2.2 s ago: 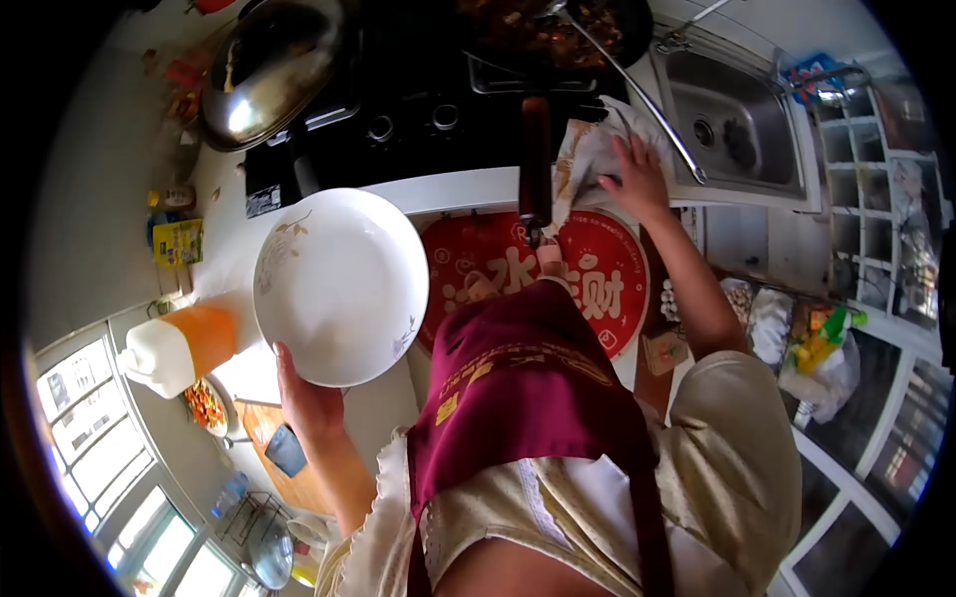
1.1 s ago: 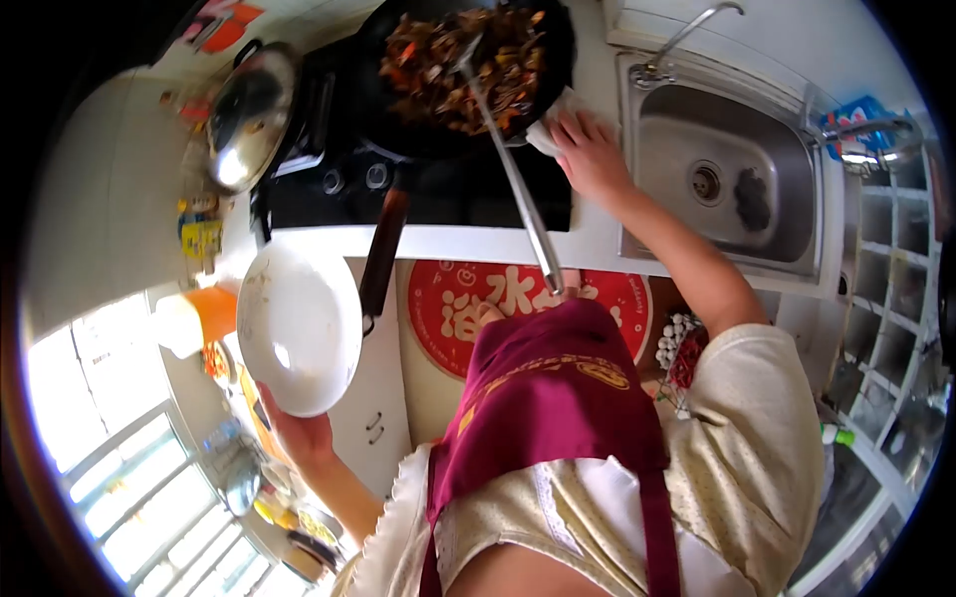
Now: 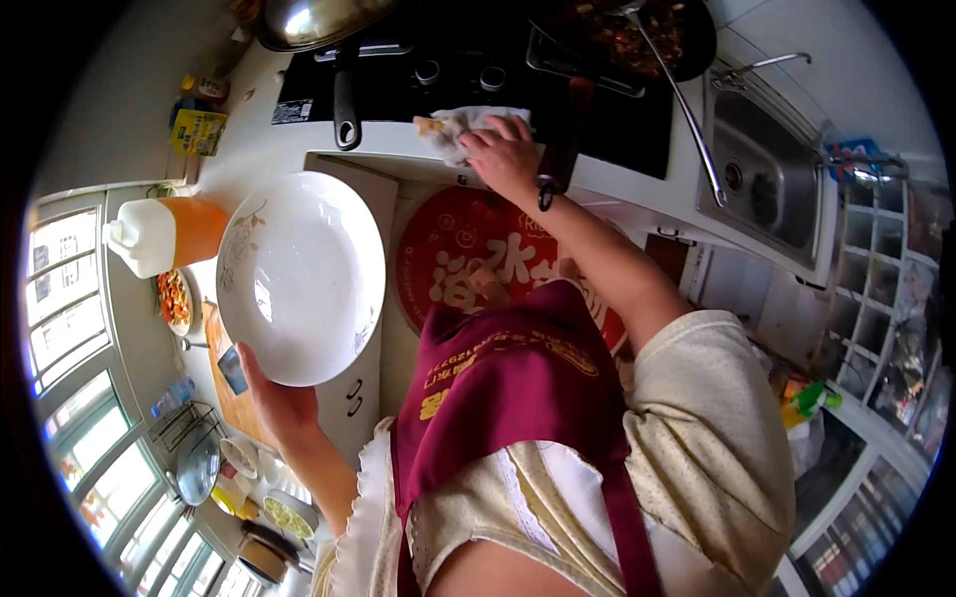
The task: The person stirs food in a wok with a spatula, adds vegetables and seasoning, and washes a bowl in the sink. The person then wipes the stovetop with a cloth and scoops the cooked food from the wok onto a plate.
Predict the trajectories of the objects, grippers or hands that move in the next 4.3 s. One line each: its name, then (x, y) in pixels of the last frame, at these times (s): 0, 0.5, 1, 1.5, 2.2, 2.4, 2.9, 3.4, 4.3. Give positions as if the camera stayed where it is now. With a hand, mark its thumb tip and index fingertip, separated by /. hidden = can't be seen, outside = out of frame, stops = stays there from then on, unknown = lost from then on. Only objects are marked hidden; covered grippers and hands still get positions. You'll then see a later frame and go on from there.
white plate with floral pattern: (302, 279) (377, 204) (459, 108) (501, 94) (471, 48) (469, 36) (491, 0) outside outside
white stained cloth: (471, 131) (698, 225) (682, 144) stops
long metal spatula: (677, 93) (677, 93) (677, 93) (779, 34) (742, 44) (690, 37) (710, 40) (738, 25) outside
stir-fried meat and vegetables: (627, 30) (627, 30) (627, 30) (627, 30) (606, 12) (583, 1) outside outside outside
left hand: (238, 349)/(255, 319) (280, 257)/(304, 229) (352, 165)/(383, 134) (419, 153)/(429, 127) (387, 85)/(408, 76) (392, 67)/(415, 61) (425, 15)/(443, 25) (446, 4)/(456, 11) outside
right hand: (472, 156)/(466, 138) (710, 255)/(715, 235) (734, 139)/(720, 128) (865, 71)/(855, 57) (828, 50)/(826, 47) (759, 73)/(750, 56) (781, 99)/(773, 77) (815, 92)/(807, 67) unknown

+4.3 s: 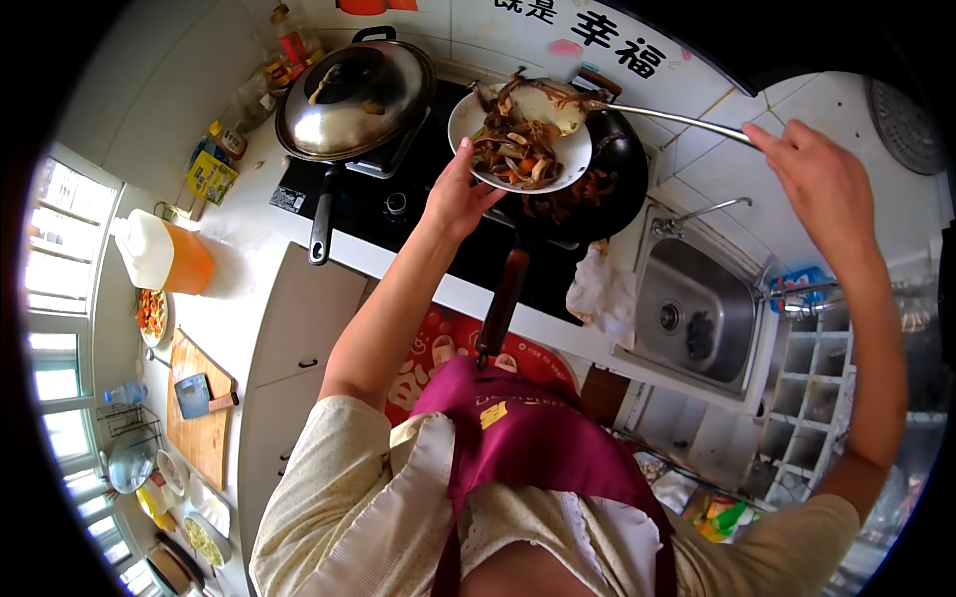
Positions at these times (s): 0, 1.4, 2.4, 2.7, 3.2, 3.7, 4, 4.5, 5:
white plate with floral pattern: (520, 137) (427, 164) (420, 168) (424, 167) (519, 149) (526, 154) (513, 163) (423, 164) (430, 159)
long metal spatula: (650, 113) (637, 127) (626, 186) (661, 174) (680, 146) (678, 107) (671, 90) (647, 219) (612, 187)
stir-fried meat and vegetables: (515, 146) (406, 177) (401, 176) (420, 171) (509, 151) (517, 155) (506, 162) (404, 167) (411, 168)
left hand: (467, 141)/(487, 143) (350, 188)/(378, 174) (349, 193)/(372, 180) (357, 189)/(384, 178) (460, 150)/(484, 152) (458, 151)/(485, 153) (439, 162)/(471, 161) (347, 188)/(378, 174) (365, 182)/(390, 173)
right hand: (785, 162)/(759, 130) (730, 134)/(717, 118) (697, 240)/(692, 225) (733, 241)/(728, 220) (775, 223)/(767, 198) (820, 147)/(786, 109) (827, 160)/(804, 118) (744, 209)/(734, 204) (673, 237)/(670, 222)

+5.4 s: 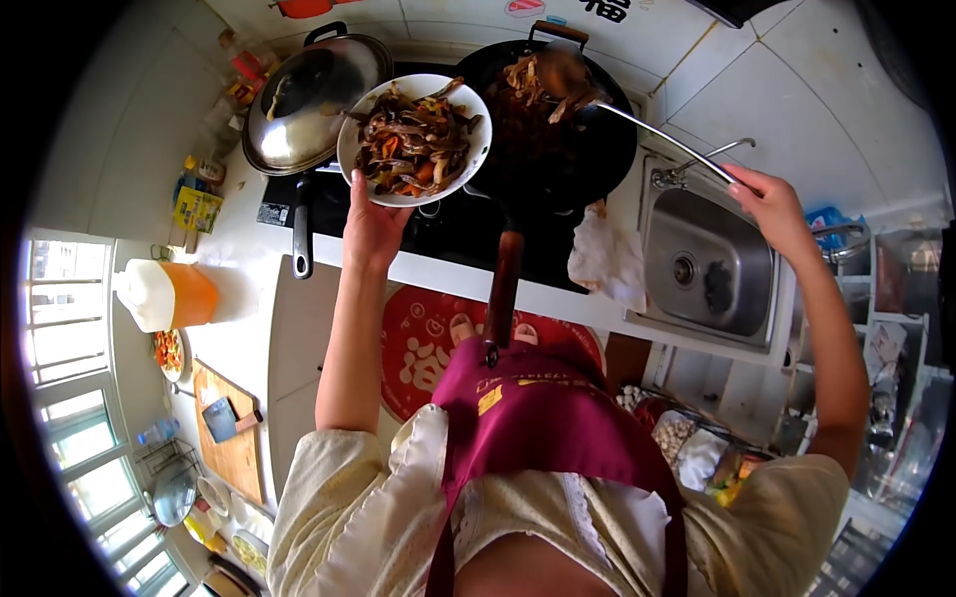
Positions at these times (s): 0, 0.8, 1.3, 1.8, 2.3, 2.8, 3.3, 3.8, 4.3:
white plate with floral pattern: (414, 140) (496, 128) (484, 129) (485, 149) (475, 145) (408, 170) (391, 185) (392, 181) (421, 159)
long metal spatula: (650, 128) (618, 72) outside (604, 29) (661, 97) (668, 126) (668, 118) (583, 139) (655, 108)
stir-fried meat and vegetables: (414, 142) (496, 131) (485, 132) (484, 152) (475, 148) (408, 174) (391, 189) (392, 184) (421, 165)
left hand: (354, 173)/(381, 159) (435, 141)/(461, 138) (422, 146)/(448, 140) (416, 162)/(442, 151) (402, 168)/(434, 155) (345, 212)/(365, 190) (324, 228)/(347, 206) (327, 224)/(351, 203) (360, 195)/(384, 179)
right hand: (732, 187)/(725, 169) (752, 67)/(728, 48) outside (796, 78)/(721, 15) (818, 175)/(780, 129) (747, 125)/(740, 111) (755, 109)/(740, 94) (664, 170)/(651, 157) (750, 163)/(738, 143)

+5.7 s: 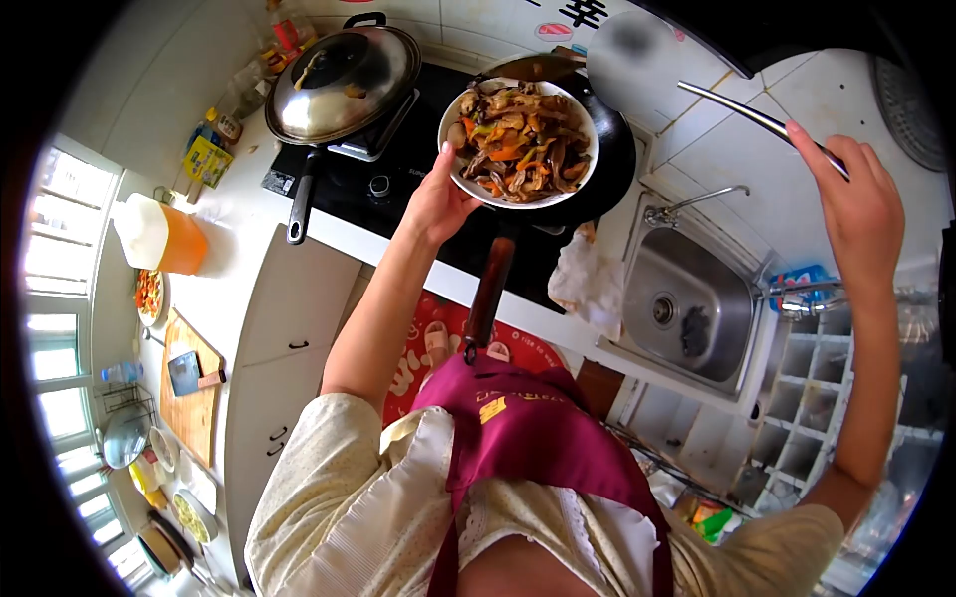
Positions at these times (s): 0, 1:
white plate with floral pattern: (518, 143) (222, 292)
long metal spatula: (684, 87) (198, 246)
stir-fried meat and vegetables: (518, 142) (224, 294)
left hand: (445, 144)/(471, 141) (201, 331)/(214, 315)
right hand: (830, 171)/(795, 125) (256, 200)/(231, 194)

